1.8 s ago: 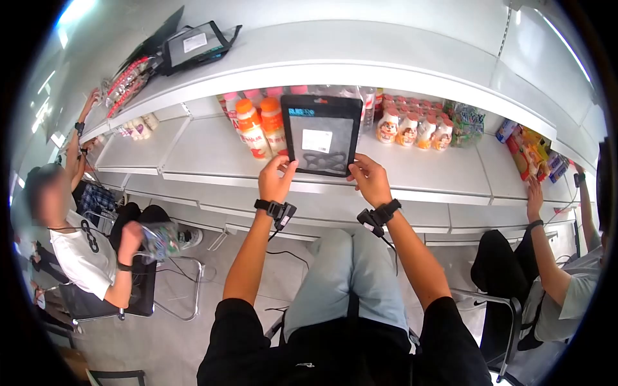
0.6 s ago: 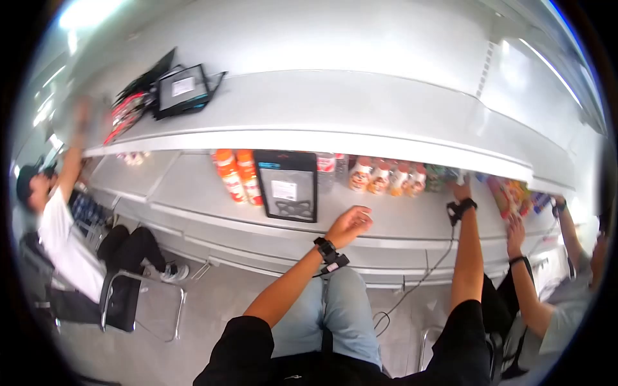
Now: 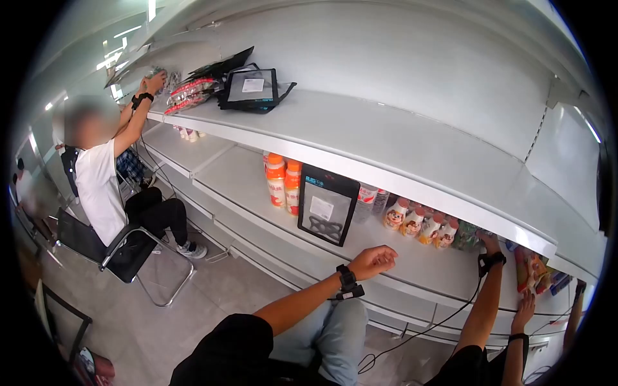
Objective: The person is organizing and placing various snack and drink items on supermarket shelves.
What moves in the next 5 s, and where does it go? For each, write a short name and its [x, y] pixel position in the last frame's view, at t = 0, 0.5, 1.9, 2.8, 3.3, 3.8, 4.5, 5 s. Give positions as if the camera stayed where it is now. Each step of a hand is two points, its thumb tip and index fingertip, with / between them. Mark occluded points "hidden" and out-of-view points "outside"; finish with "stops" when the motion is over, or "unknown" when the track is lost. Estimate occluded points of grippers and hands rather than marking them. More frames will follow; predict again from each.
clear bag of green candies: [467, 236] [475, 244] [188, 237] [195, 49] [204, 76] [192, 105] [224, 83] [212, 80]
left hand: [391, 266]/[396, 258] [392, 264]/[396, 258] [182, 264]/[187, 235] [172, 35]/[173, 33] [181, 65]/[182, 70] [169, 99]/[170, 87] [206, 76]/[207, 74] [189, 76]/[187, 70]
right hand: [479, 232]/[483, 225] [478, 241]/[488, 230] [206, 259]/[230, 222] [199, 32]/[205, 24] [203, 58]/[234, 58] [184, 98]/[204, 79] [216, 77]/[234, 62] [215, 79]/[236, 64]

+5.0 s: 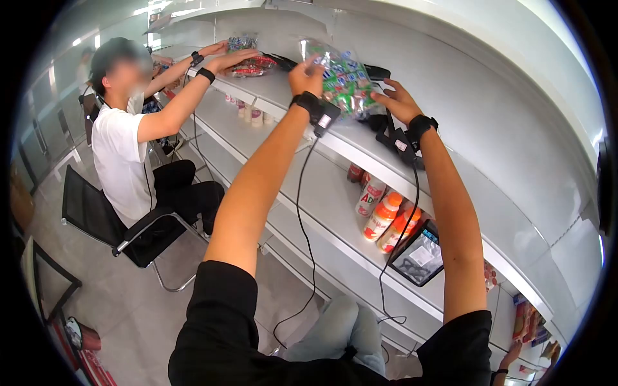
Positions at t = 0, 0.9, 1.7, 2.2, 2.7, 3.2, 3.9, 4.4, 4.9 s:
clear bag of green candies: [343, 82] [311, 89] [305, 89] stops
black zip pouch with clear window: [444, 157] [444, 157] [462, 241] [444, 341] [462, 320] [511, 301] [495, 285] [508, 288] [508, 288]
left hand: [323, 68]/[318, 58] [308, 91]/[296, 70] [423, 241]/[440, 234] [425, 327]/[428, 323] [434, 340]/[436, 331] [480, 319]/[486, 306] [472, 310]/[474, 308] [459, 332]/[466, 329] [414, 196]/[430, 172]
right hand: [371, 95]/[385, 82] [478, 115]/[471, 102] [473, 318]/[469, 306] [464, 332]/[451, 322] [450, 344]/[458, 335] [510, 316]/[511, 315] [503, 294]/[508, 292] [490, 330]/[491, 317] [438, 272]/[434, 250]

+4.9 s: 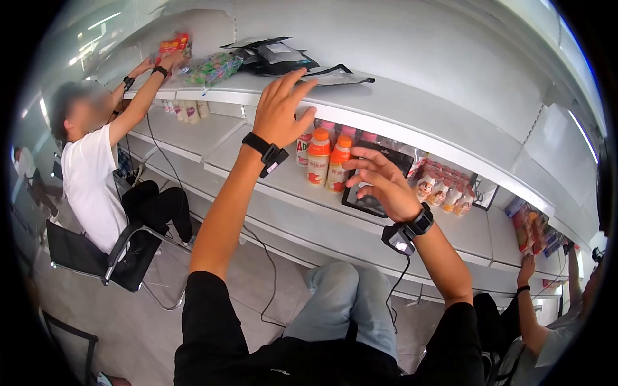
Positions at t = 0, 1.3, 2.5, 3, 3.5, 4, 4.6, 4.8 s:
black zip pouch with clear window: [377, 179] [377, 179] [377, 179] [377, 179] [377, 179] [372, 184] [497, 217] [498, 214]
black zip pouch with clear window: [333, 77] [443, 233] [488, 205] [486, 195] [486, 195] [486, 195] hidden hidden
left hand: [310, 107]/[312, 78] [416, 250]/[418, 231] [482, 227]/[477, 206] [481, 240]/[484, 225] [354, 204]/[352, 193] [352, 210]/[349, 202] [472, 246]/[478, 228] [478, 240]/[480, 219]
right hand: [364, 172]/[354, 152] [454, 263]/[451, 258] [492, 217]/[493, 213] [493, 219]/[497, 212] [413, 217]/[413, 203] [387, 214]/[390, 211] [500, 241]/[502, 238] [503, 233]/[505, 231]

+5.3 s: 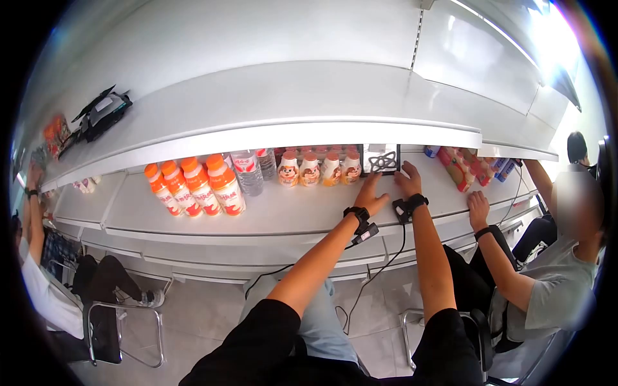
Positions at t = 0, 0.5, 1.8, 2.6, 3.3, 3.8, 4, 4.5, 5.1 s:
black zip pouch with clear window: hidden hidden [78, 105] [196, 349] [394, 182] [388, 169] [380, 166] [366, 161] [366, 161]
left hand: [387, 196]/[379, 172] [355, 246]/[362, 223] [113, 294]/[113, 283] [248, 334]/[269, 302] [363, 203]/[359, 190] [366, 193]/[366, 182] [372, 198]/[373, 184] [371, 212]/[370, 190] [178, 298]/[177, 283]
right hand: [396, 173]/[404, 162] [388, 197]/[386, 187] [81, 101]/[91, 82] [298, 260]/[287, 240] [407, 214]/[409, 199] [402, 185]/[406, 175] [399, 176]/[402, 167] [408, 179]/[408, 170] [167, 214]/[159, 202]

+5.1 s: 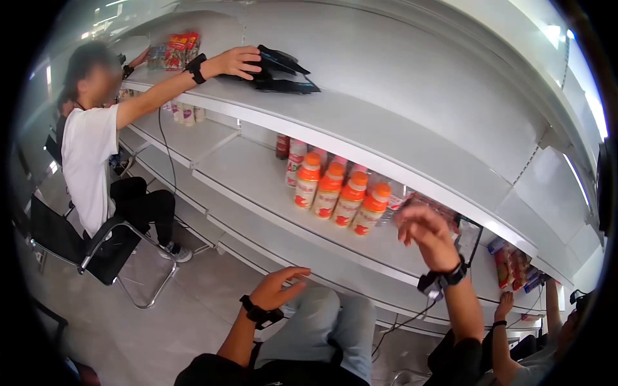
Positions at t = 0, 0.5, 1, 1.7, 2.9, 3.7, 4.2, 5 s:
black zip pouch with clear window: hidden [271, 76] [297, 81] [457, 214] [466, 251] stops
left hand: [301, 285]/[306, 271] [243, 269]/[247, 255] [249, 271]/[251, 257] [432, 312]/[439, 246] [446, 263]/[450, 239] [406, 250]/[408, 236] [370, 267]/[373, 260] [307, 203]/[295, 183]
right hand: [414, 227]/[403, 214] [279, 75]/[284, 76] [323, 87]/[324, 76] [513, 236]/[507, 224] [469, 262]/[474, 258] [476, 264]/[477, 262] [476, 266]/[475, 264] [368, 229]/[366, 226]

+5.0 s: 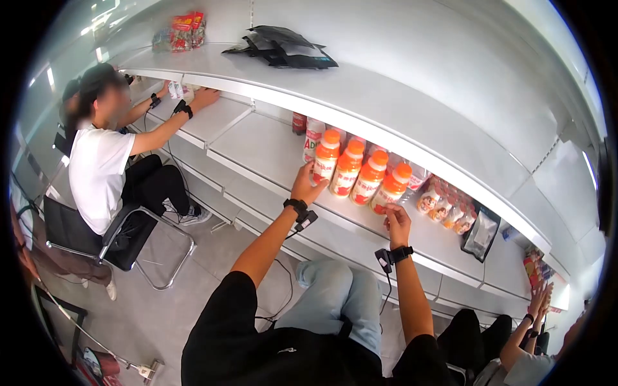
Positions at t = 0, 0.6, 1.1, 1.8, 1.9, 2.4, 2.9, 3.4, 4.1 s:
black zip pouch with clear window: hidden hidden [308, 45] [307, 5] [343, 20] [458, 272] [483, 242] stops
black zip pouch with clear window: hidden hidden hidden [302, 51] [302, 51] [302, 51] [302, 51] [302, 51] [309, 40]
left hand: [326, 182]/[314, 161] [326, 181]/[315, 163] [314, 161]/[315, 144] outside outside [471, 245]/[466, 243] [455, 263]/[460, 246] [408, 216]/[412, 211] [304, 27]/[303, 23]
right hand: [388, 210]/[386, 207] [389, 210]/[388, 209] [390, 213]/[386, 212] [392, 213]/[390, 212] [394, 215]/[390, 213] [468, 297]/[454, 285] [483, 262]/[495, 258] [474, 274]/[474, 272] [407, 281]/[405, 279]

